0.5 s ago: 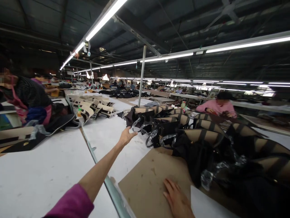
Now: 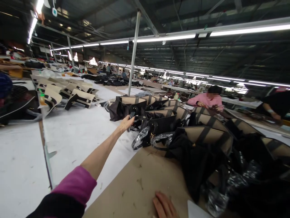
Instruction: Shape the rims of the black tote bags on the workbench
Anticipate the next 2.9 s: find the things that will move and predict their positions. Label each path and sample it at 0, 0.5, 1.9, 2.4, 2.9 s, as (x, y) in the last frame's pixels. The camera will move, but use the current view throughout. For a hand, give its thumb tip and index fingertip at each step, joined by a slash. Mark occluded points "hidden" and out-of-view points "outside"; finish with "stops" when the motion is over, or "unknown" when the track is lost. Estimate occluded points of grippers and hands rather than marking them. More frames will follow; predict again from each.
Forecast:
black tote bag with tan rim: (124, 109) (126, 118) hidden hidden hidden
black tote bag with tan rim: (159, 124) (171, 123) hidden hidden outside
black tote bag with tan rim: (200, 153) (200, 153) hidden outside outside
left hand: (135, 116)/(132, 117) (166, 146)/(149, 124) unknown

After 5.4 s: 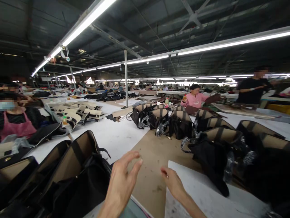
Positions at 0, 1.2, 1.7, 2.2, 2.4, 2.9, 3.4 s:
black tote bag with tan rim: (159, 119) (160, 115) (160, 115) (161, 114) (161, 114) (166, 115) (166, 115)
left hand: (139, 162)/(139, 156) (152, 115)/(152, 116) (150, 116)/(150, 117) (153, 113)/(153, 114) (153, 113)/(154, 115) (160, 117)/(160, 118) (161, 123)/(162, 121)

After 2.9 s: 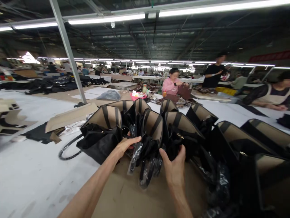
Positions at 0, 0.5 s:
left hand: (139, 137)/(138, 134) (141, 151)/(143, 141)
right hand: (163, 149)/(179, 143) (158, 150)/(158, 137)

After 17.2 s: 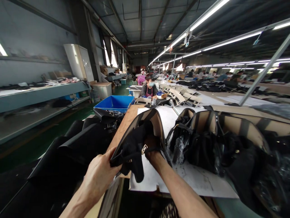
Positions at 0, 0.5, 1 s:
black tote bag with tan rim: (140, 143) (140, 149) (140, 154)
left hand: (120, 161)/(120, 156) (123, 161)/(118, 167) (127, 181)/(125, 168)

